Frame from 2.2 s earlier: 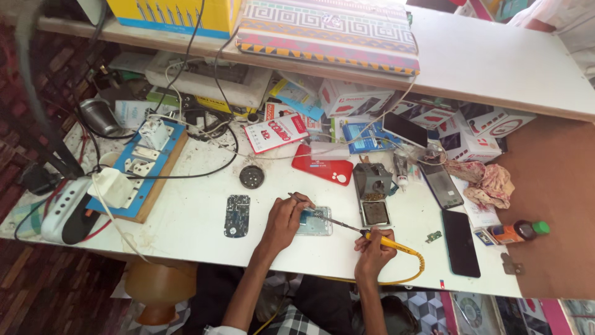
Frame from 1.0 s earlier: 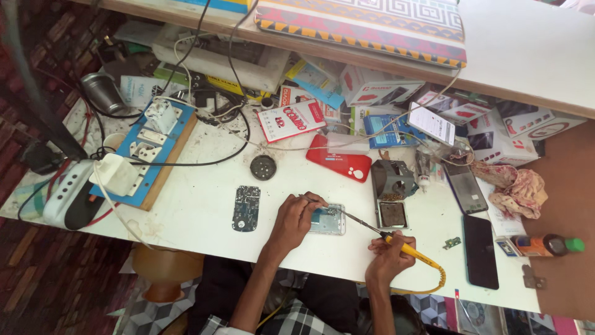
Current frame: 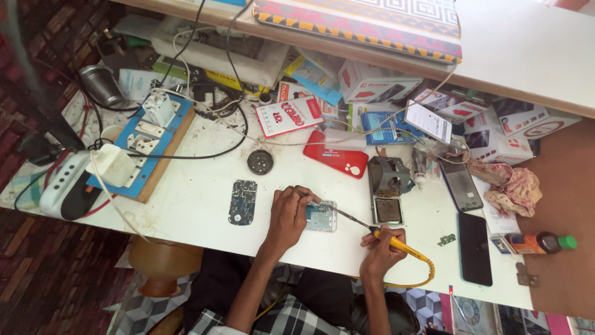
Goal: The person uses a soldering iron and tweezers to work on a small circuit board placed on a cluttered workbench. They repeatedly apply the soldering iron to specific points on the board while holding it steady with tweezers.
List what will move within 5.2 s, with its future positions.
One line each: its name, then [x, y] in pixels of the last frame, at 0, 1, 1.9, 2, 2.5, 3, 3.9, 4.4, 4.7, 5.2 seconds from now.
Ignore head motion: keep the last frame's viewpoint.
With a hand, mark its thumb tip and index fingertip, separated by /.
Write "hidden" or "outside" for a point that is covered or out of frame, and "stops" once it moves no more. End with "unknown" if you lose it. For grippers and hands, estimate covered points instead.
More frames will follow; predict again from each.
thin metal tweezers: [306, 195] [297, 194] [296, 188] [296, 189] [304, 195] [308, 198] [299, 197] stops
left hand: [306, 196]/[316, 200] [300, 198]/[308, 198] [301, 190]/[305, 194] [301, 192]/[305, 196] [308, 197]/[312, 204] stops
right hand: [386, 225]/[382, 235] [388, 227]/[382, 234] [381, 223]/[376, 232] [380, 223]/[374, 232] [380, 223]/[376, 233] [382, 223]/[379, 232] [375, 219]/[371, 230] [382, 224]/[375, 232] [379, 221]/[371, 228] [385, 223]/[383, 232]

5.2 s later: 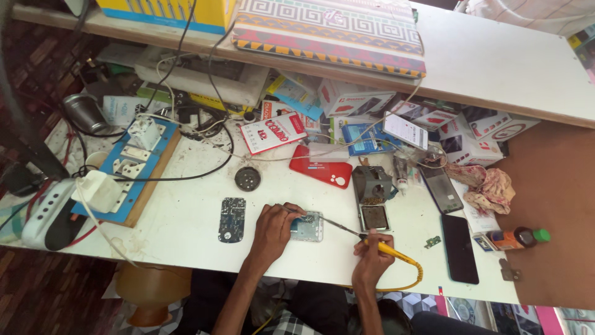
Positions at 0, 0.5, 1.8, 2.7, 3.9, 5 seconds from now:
left hand: [293, 214]/[298, 218] [295, 212]/[302, 215] [294, 209]/[306, 207] [289, 201]/[298, 199] [297, 210]/[304, 213] [300, 209]/[304, 218]
right hand: [374, 230]/[373, 239] [386, 230]/[381, 240] [370, 230]/[369, 240] [367, 230]/[367, 242] [367, 231]/[367, 243] [371, 229]/[371, 238]

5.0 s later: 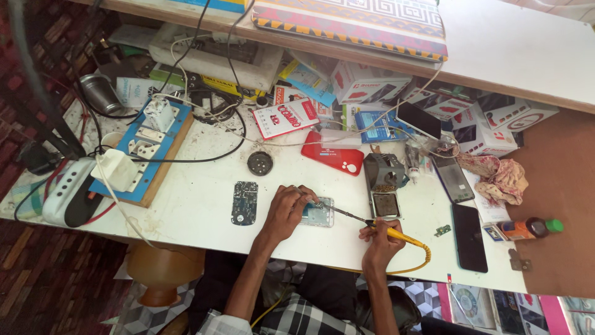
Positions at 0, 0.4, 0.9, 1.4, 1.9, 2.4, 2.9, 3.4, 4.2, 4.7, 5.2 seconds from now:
yellow soldering iron: [375, 225] [372, 225] [375, 227] [370, 228] stops
thin metal tweezers: [306, 195] [305, 196] [304, 197] [302, 198] [298, 203] [299, 206] [302, 201] [301, 195] [300, 198] [302, 197] [299, 192]
left hand: [310, 196]/[314, 205] [310, 199]/[311, 208] [308, 199]/[313, 205] [305, 199]/[309, 208] [302, 204]/[298, 212] [297, 207]/[297, 209] [304, 201]/[311, 208] [303, 197]/[311, 203] [305, 199]/[310, 205] [301, 197]/[310, 201] [299, 193]/[310, 191]

